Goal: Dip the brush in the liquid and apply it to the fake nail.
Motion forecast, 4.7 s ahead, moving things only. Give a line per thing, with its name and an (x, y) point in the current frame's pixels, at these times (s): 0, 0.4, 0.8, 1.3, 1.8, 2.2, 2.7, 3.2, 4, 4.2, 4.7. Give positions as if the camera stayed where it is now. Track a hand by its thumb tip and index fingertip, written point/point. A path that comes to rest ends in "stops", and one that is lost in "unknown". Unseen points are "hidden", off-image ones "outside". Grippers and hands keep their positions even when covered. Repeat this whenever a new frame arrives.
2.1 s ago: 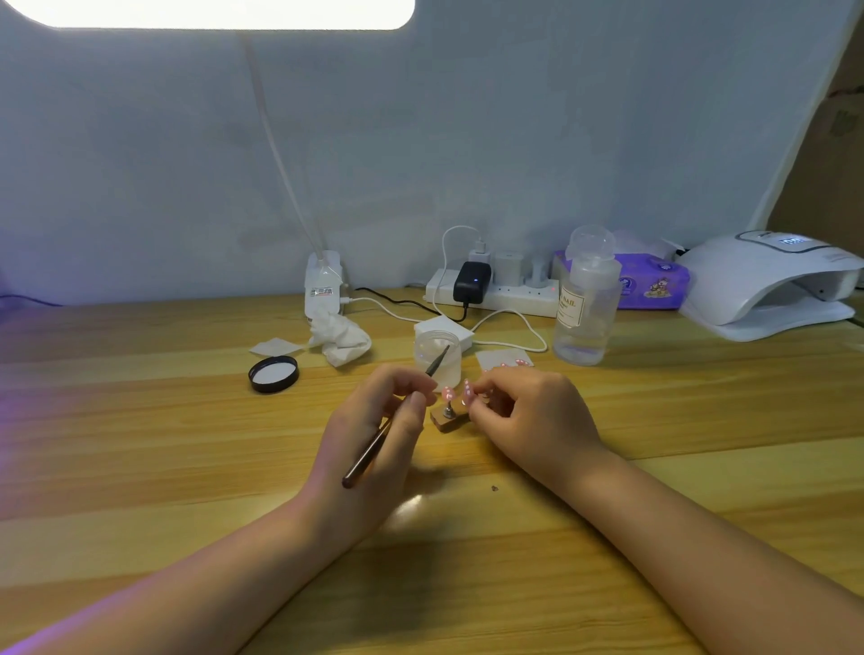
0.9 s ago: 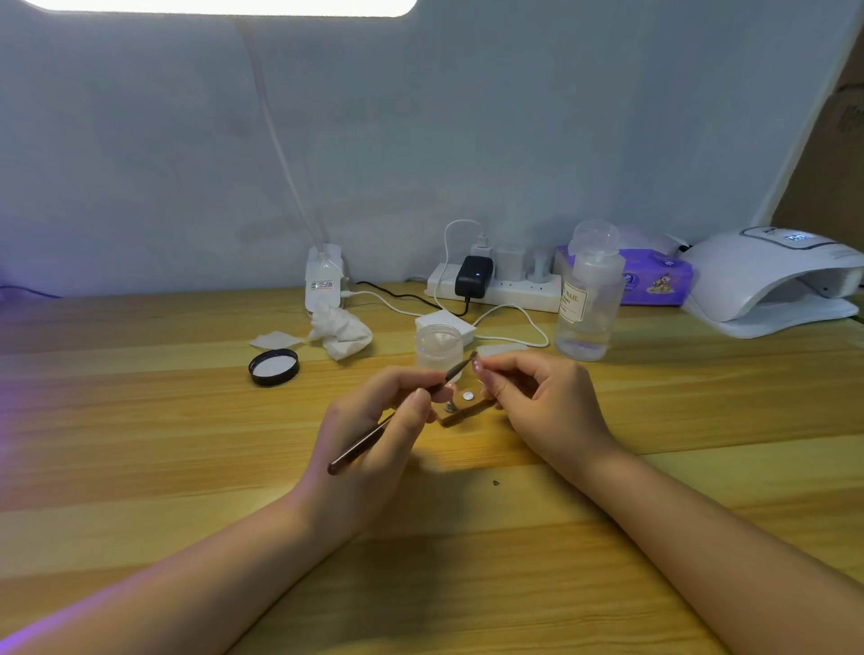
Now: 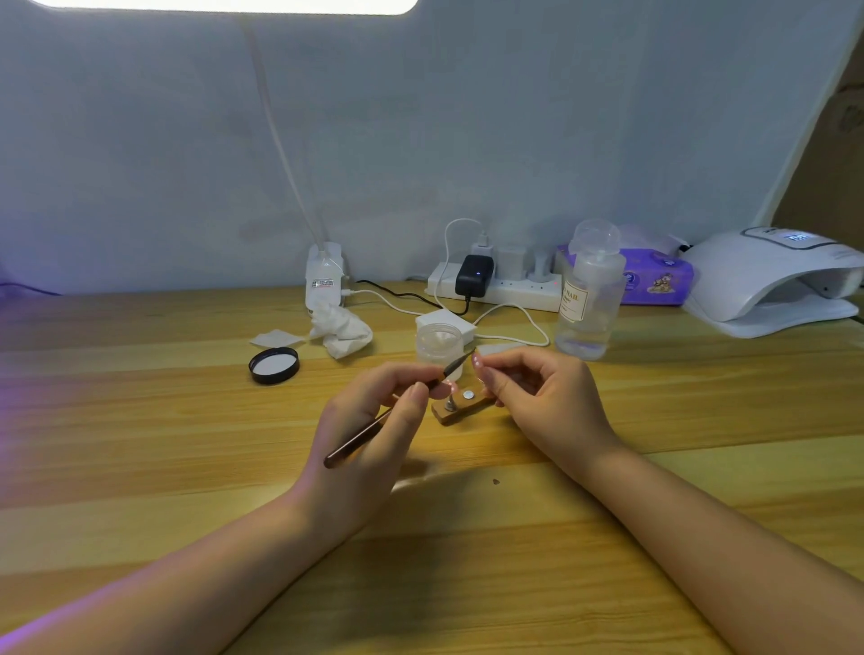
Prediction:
thin brown nail brush: (398, 408) (395, 413) (396, 422) (395, 418) (369, 353) (409, 273) (431, 293) (417, 280) (371, 320) (367, 377) (406, 416)
left hand: (426, 386)/(447, 368) (424, 392)/(446, 375) (420, 400)/(446, 390) (419, 391)/(450, 387) (396, 339)/(413, 334) (426, 270)/(428, 289) (445, 293)/(439, 312) (429, 272)/(429, 295) (400, 302)/(409, 307) (398, 355)/(409, 344) (439, 395)/(451, 375)

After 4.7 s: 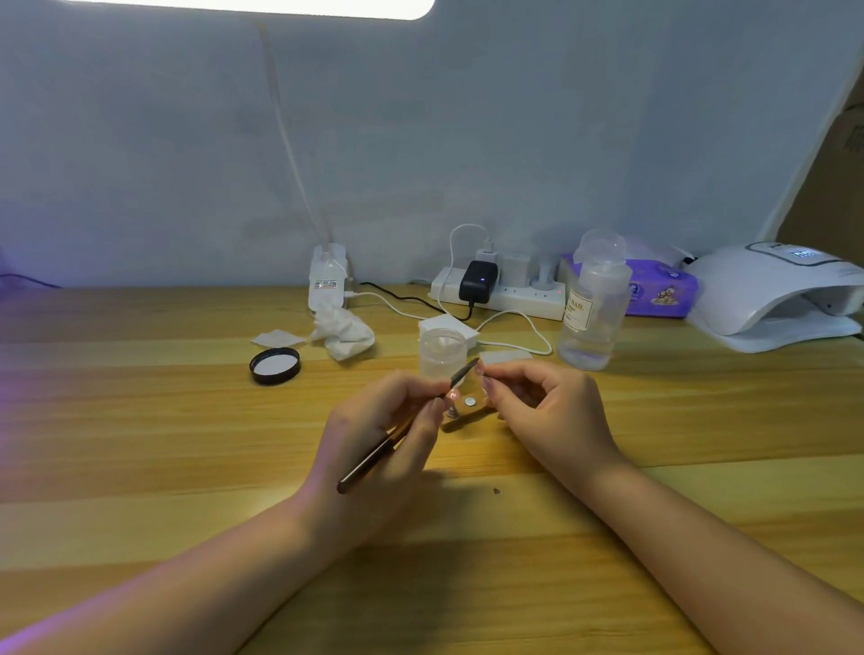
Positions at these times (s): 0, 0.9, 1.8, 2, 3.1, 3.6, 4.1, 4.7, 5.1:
thin brown nail brush: (409, 423) (399, 425) (398, 414) (397, 423) (392, 414) (398, 416) (408, 423) (401, 425) (397, 413)
left hand: (443, 402)/(455, 382) (432, 400)/(450, 387) (430, 395)/(443, 379) (429, 401)/(451, 391) (421, 388)/(443, 381) (431, 392)/(449, 382) (438, 404)/(456, 386) (437, 404)/(456, 399) (426, 389)/(448, 383)

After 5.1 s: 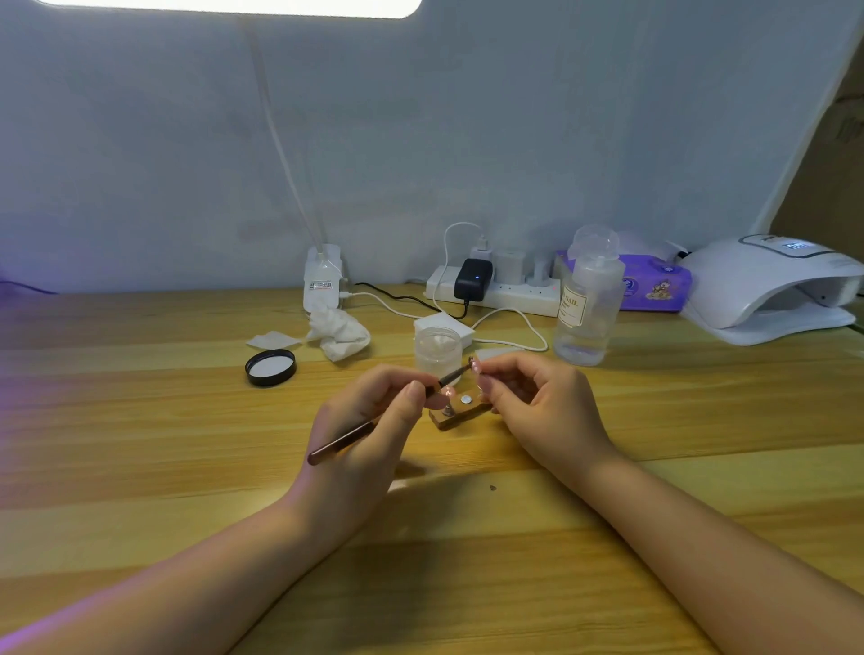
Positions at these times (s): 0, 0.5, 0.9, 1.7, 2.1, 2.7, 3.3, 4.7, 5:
thin brown nail brush: (391, 412) (387, 408) (393, 413) (399, 429) (393, 422) (391, 420) (389, 421) (379, 412) (377, 407)
left hand: (420, 387)/(442, 381) (414, 383)/(437, 379) (425, 388)/(444, 370) (433, 403)/(452, 391) (423, 395)/(444, 385) (420, 393)/(441, 384) (424, 388)/(440, 389) (406, 382)/(428, 369) (405, 379)/(422, 366)

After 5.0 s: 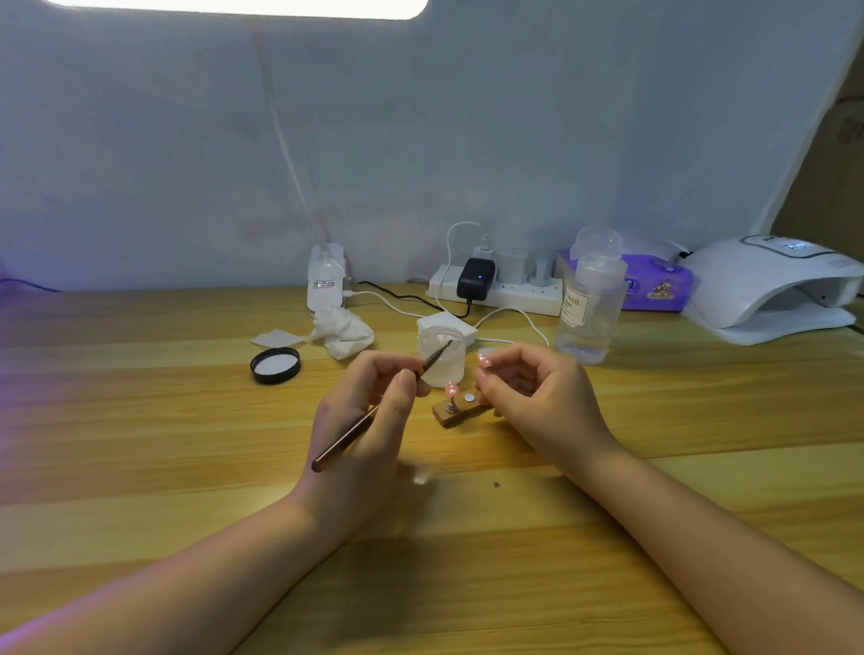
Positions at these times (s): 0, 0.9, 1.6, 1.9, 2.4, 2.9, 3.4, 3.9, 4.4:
thin brown nail brush: (383, 404) (390, 406) (392, 406) (403, 416) (404, 414) (407, 423) (405, 415) (402, 414) (397, 409)
pink fake nail on metal peg: (483, 361) (448, 383) stops
left hand: (410, 377)/(427, 363) (418, 380)/(432, 367) (421, 382)/(434, 366) (434, 392)/(440, 369) (441, 395)/(443, 371) (437, 396)/(451, 383) (437, 392)/(451, 382) (434, 389)/(451, 381) (426, 384)/(444, 377)
right hand: (478, 374)/(477, 368) (490, 387)/(497, 404) (476, 385)/(477, 389) (476, 386)/(474, 391) (483, 391)/(475, 386) (480, 387)/(474, 378) stops

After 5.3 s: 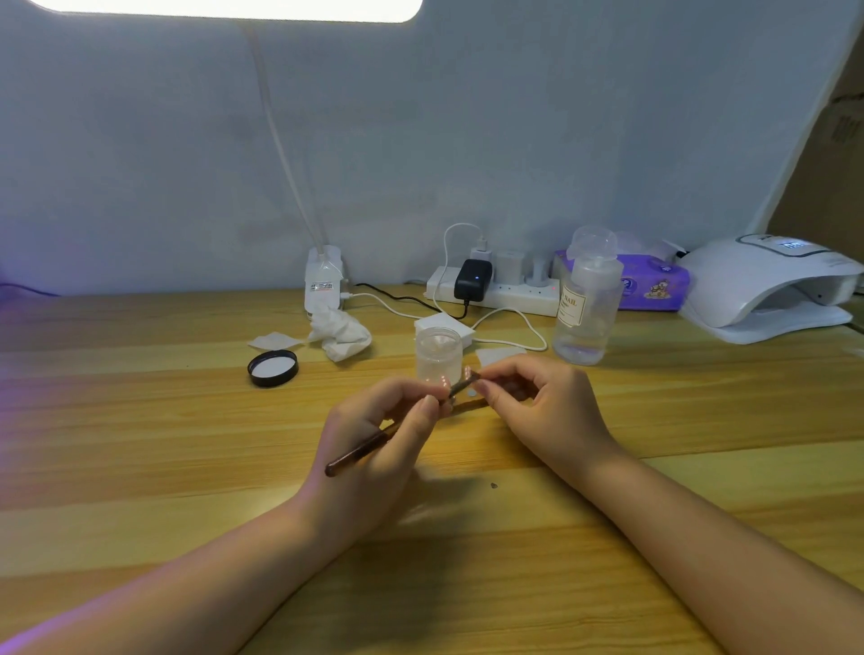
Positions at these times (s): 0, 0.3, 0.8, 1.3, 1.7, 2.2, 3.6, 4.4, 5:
thin brown nail brush: (402, 423) (391, 414) (389, 412) (371, 373) (371, 273) (430, 297) (377, 375) (398, 425) (396, 421)
left hand: (436, 402)/(451, 393) (419, 388)/(437, 385) (417, 385)/(439, 382) (412, 356)/(418, 349) (399, 270)/(402, 285) (447, 299)/(439, 313) (408, 354)/(419, 349) (433, 401)/(450, 394) (433, 396)/(450, 389)

